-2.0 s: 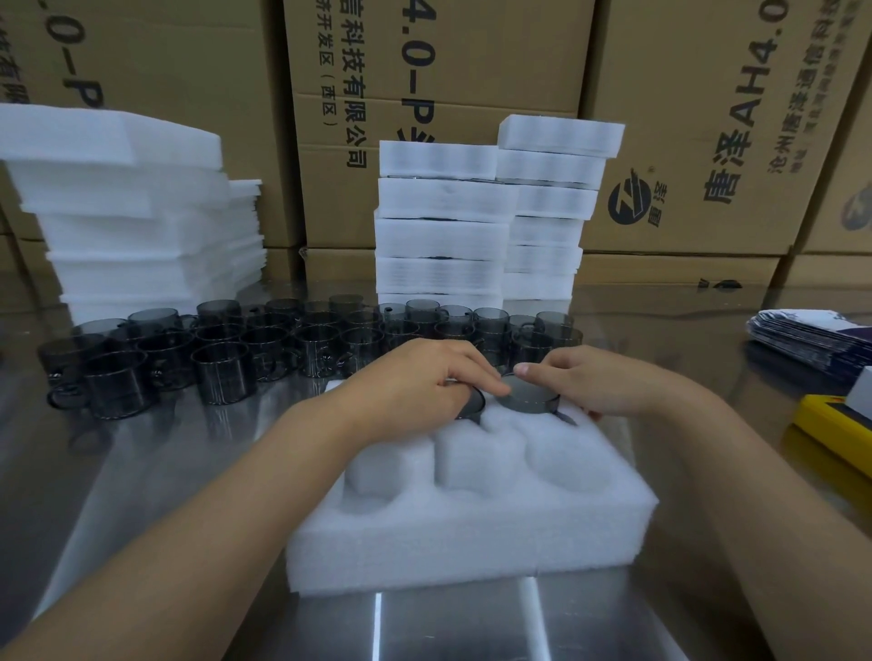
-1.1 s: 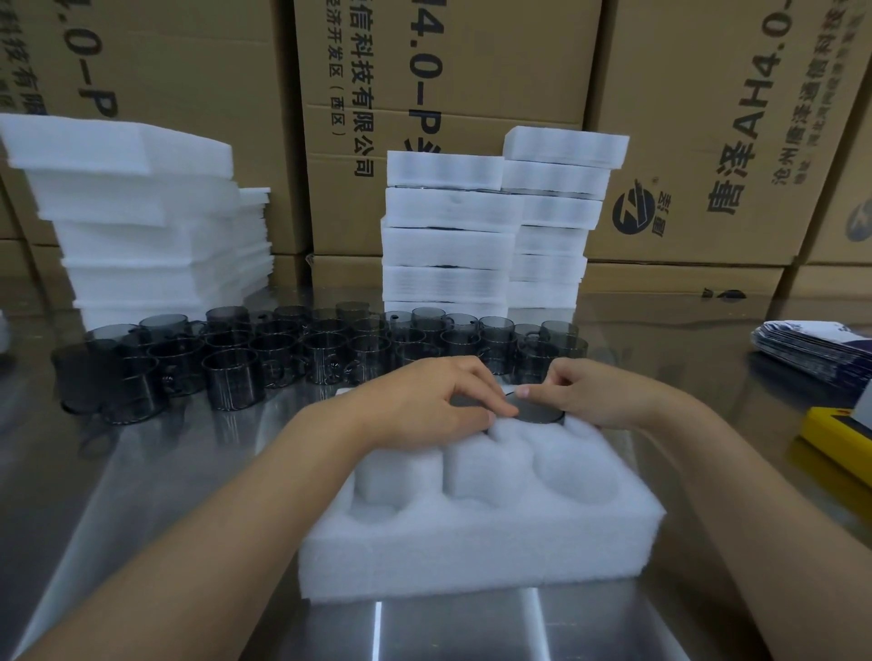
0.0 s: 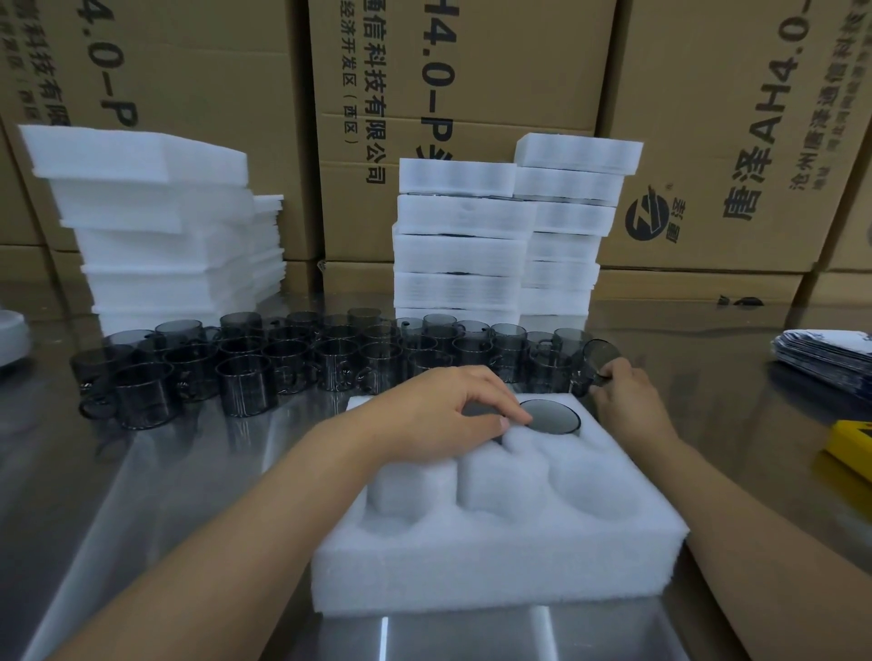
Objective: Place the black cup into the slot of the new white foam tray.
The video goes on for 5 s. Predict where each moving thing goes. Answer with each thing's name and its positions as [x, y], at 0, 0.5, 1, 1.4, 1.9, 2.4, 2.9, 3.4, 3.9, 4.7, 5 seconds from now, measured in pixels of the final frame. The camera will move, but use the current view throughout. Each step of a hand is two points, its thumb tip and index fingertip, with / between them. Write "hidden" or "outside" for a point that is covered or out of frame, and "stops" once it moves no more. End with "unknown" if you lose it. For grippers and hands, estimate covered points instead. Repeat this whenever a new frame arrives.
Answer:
black glass cup: [594, 365] [615, 308] [471, 311] [484, 310] [484, 329] [478, 327] [449, 344] [401, 439] [383, 463] [395, 478] [395, 480]
left hand: [507, 419]/[537, 424] [499, 382]/[524, 379] [444, 310]/[470, 337] [440, 293]/[468, 312] [449, 311]/[473, 309] [443, 312]/[459, 325] [423, 310]/[454, 337] [396, 376]/[419, 410] [368, 419]/[395, 399] [353, 468]/[385, 384] [353, 483]/[390, 388]
right hand: [596, 387]/[604, 375] [620, 316]/[625, 313] [483, 326]/[490, 333] [487, 338]/[487, 334] [483, 359]/[505, 331] [462, 363]/[488, 278] [439, 378]/[476, 306] [393, 478]/[382, 381] [358, 540]/[383, 414] [386, 512]/[376, 434] [402, 441]/[401, 437]

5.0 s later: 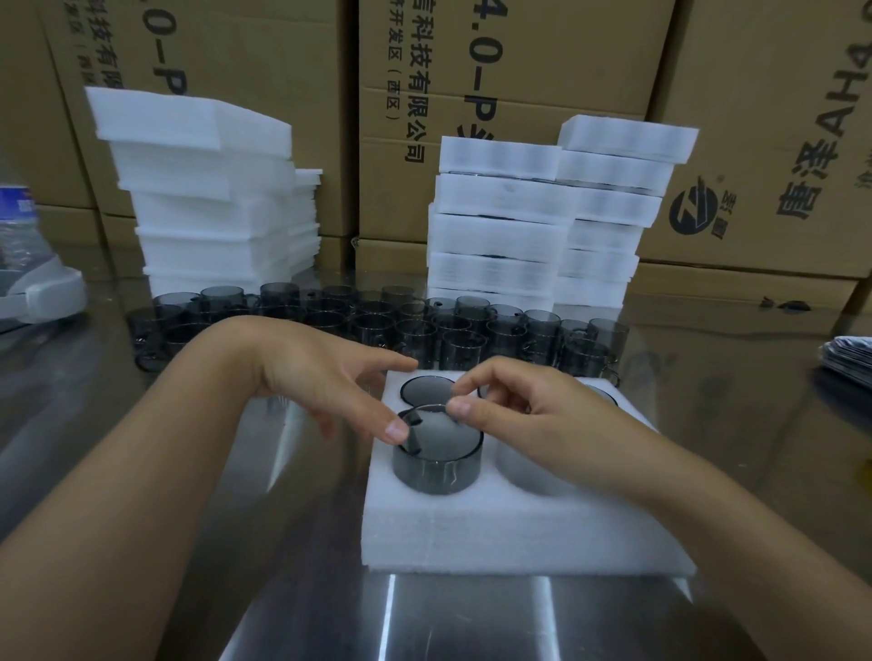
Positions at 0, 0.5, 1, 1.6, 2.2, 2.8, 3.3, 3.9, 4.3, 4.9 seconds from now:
black glass cup: [583, 356] [583, 356] [583, 356] [586, 357] [555, 274] [498, 321] [517, 349] [513, 344] [515, 340] [538, 342]
left hand: [399, 447]/[428, 363] [405, 464]/[434, 366] [485, 363]/[484, 340] [502, 389]/[511, 395] [494, 316]/[506, 292] [475, 305]/[491, 315] [512, 400]/[507, 315] [518, 396]/[523, 343] [531, 386]/[528, 339] [517, 380]/[515, 328]
right hand: [452, 408]/[444, 408] [429, 446]/[436, 410] [631, 309]/[621, 303] [608, 375]/[606, 379] [588, 293]/[582, 295] [536, 329]/[527, 314] [541, 317]/[534, 318] [546, 318]/[529, 304] [544, 318]/[523, 314] [554, 309]/[540, 310]

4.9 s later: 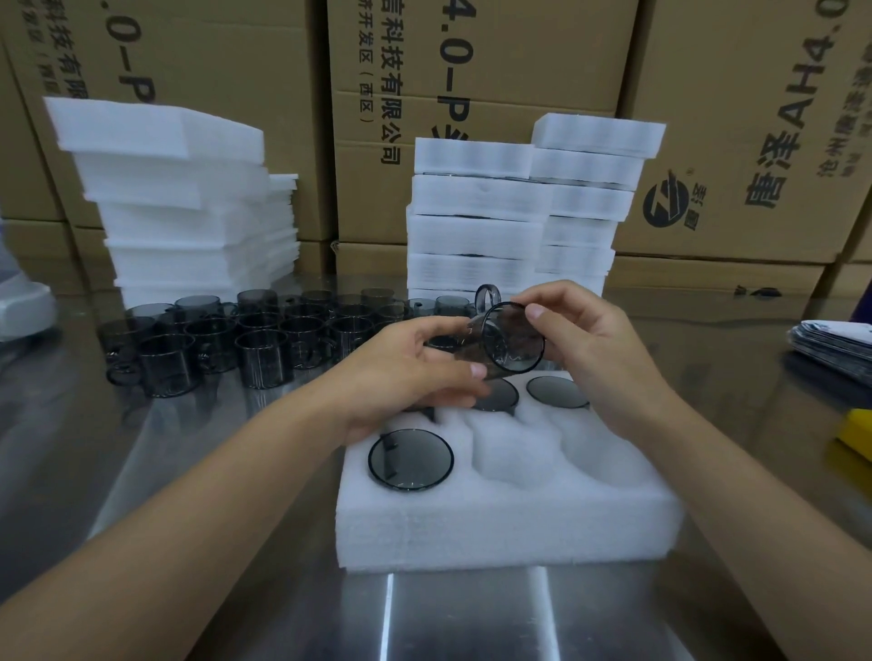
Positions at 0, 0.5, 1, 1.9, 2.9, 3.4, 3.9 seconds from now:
black glass cup: [504, 338] [511, 354] [512, 434] [513, 456] stops
black glass cup: [264, 358] [264, 358] [264, 358] [264, 358] [270, 353] [345, 292] [456, 308]
left hand: [490, 377]/[487, 325] [489, 322]/[498, 342] [477, 313]/[481, 331] [492, 462]/[492, 384] [254, 373]/[266, 376] [343, 294]/[343, 291] [461, 330]/[457, 314]
right hand: [524, 305]/[509, 306] [521, 350]/[500, 313] [519, 460]/[478, 406] [505, 456]/[477, 372] [490, 411]/[474, 370] [489, 400]/[475, 370] [513, 314]/[502, 337]

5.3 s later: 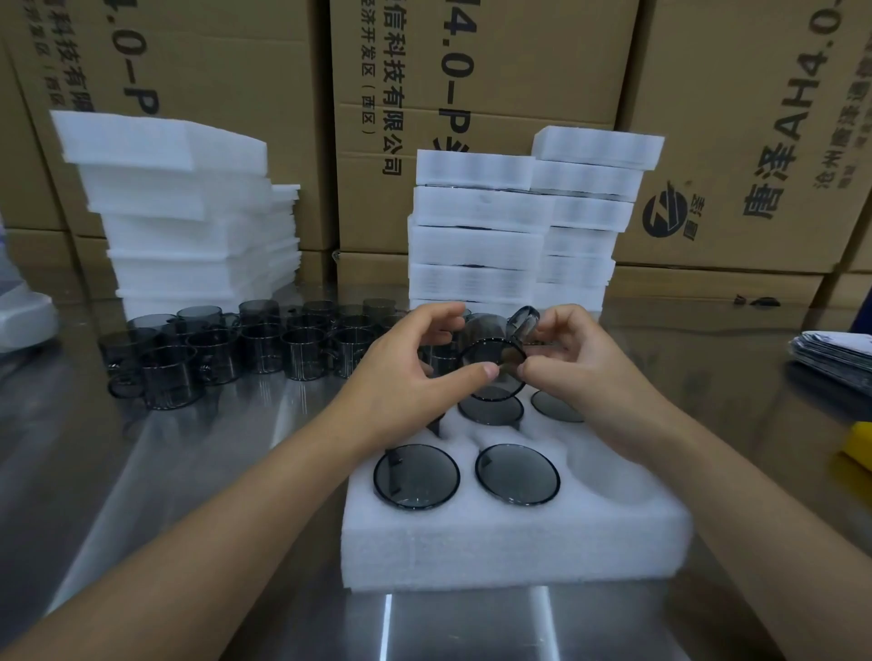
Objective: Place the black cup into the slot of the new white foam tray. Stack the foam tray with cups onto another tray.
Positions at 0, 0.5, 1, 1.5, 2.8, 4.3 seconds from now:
white foam tray: [514, 487] [514, 487] [514, 487] [514, 487] [514, 487] [495, 127]
black glass cup: [490, 357] [495, 333] [552, 367] [626, 439] [623, 491] hidden
left hand: [493, 365]/[472, 300] [489, 362]/[494, 322] [490, 357]/[498, 358] [482, 367]/[497, 368] [485, 377]/[502, 380] [427, 110]/[431, 121]
right hand: [508, 363]/[532, 330] [518, 325]/[545, 338] [551, 339]/[566, 349] [612, 407]/[648, 408] [482, 429]/[467, 378] [552, 130]/[529, 94]

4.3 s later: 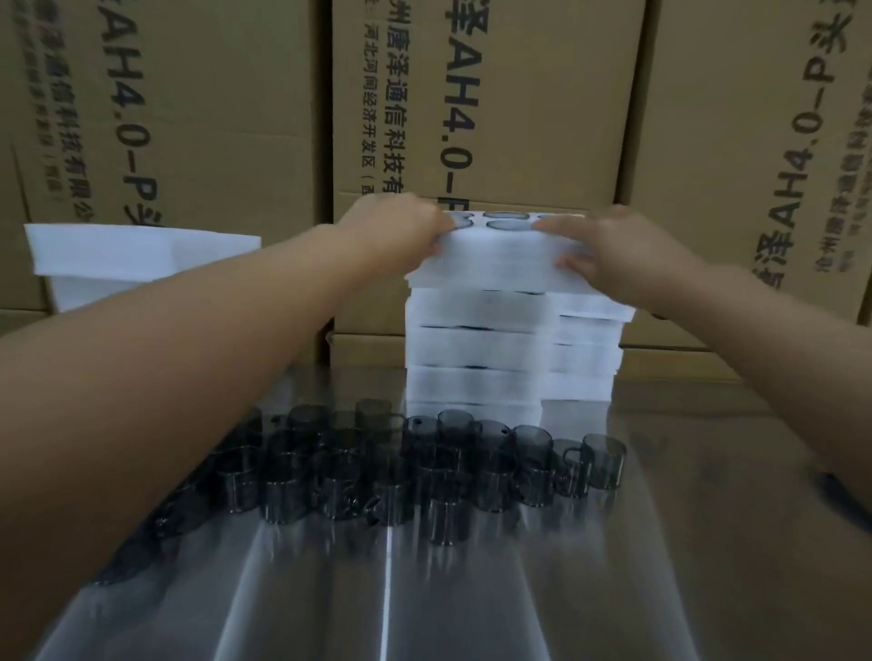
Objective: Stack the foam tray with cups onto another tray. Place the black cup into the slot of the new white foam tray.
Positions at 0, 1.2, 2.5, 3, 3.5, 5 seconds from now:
white foam tray: [501, 249] [491, 269] stops
white foam tray: [139, 251] [139, 251] [494, 414] [558, 569] [526, 641] outside
black glass cup: [112, 553] [112, 553] [112, 553] [112, 553] [112, 553] [235, 573]
left hand: [428, 233]/[432, 239] [288, 248]/[290, 188] [395, 507]/[398, 468] [414, 589]/[437, 566] [302, 480]/[288, 442] [324, 477]/[289, 466]
right hand: [563, 253]/[536, 215] [575, 333]/[556, 327] [671, 491]/[627, 517] [690, 462]/[619, 467] [578, 526]/[558, 538] [535, 591]/[515, 569]

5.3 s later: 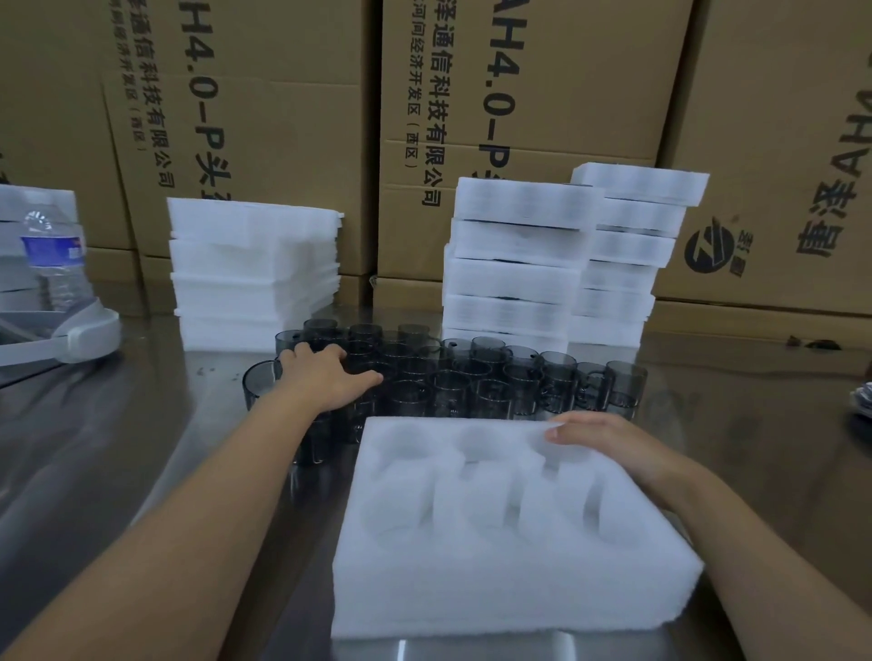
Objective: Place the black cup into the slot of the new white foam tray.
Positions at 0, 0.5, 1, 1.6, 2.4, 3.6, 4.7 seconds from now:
white foam tray: [510, 525] [503, 528] [514, 541] [524, 541] [527, 532] stops
black glass cup: [315, 439] [334, 445] [339, 447] [339, 447] [350, 378] [486, 362] [510, 364]
left hand: [380, 370]/[341, 349] [391, 370]/[384, 347] [393, 378]/[428, 364] [375, 350]/[371, 349] [336, 349]/[333, 358] [461, 365]/[475, 362] [486, 375]/[492, 355]
right hand: [545, 442]/[532, 440] [539, 441]/[531, 435] [539, 441]/[531, 430] [541, 437]/[540, 424] [572, 392]/[568, 400] [535, 327]/[520, 346] [528, 365]/[523, 355]

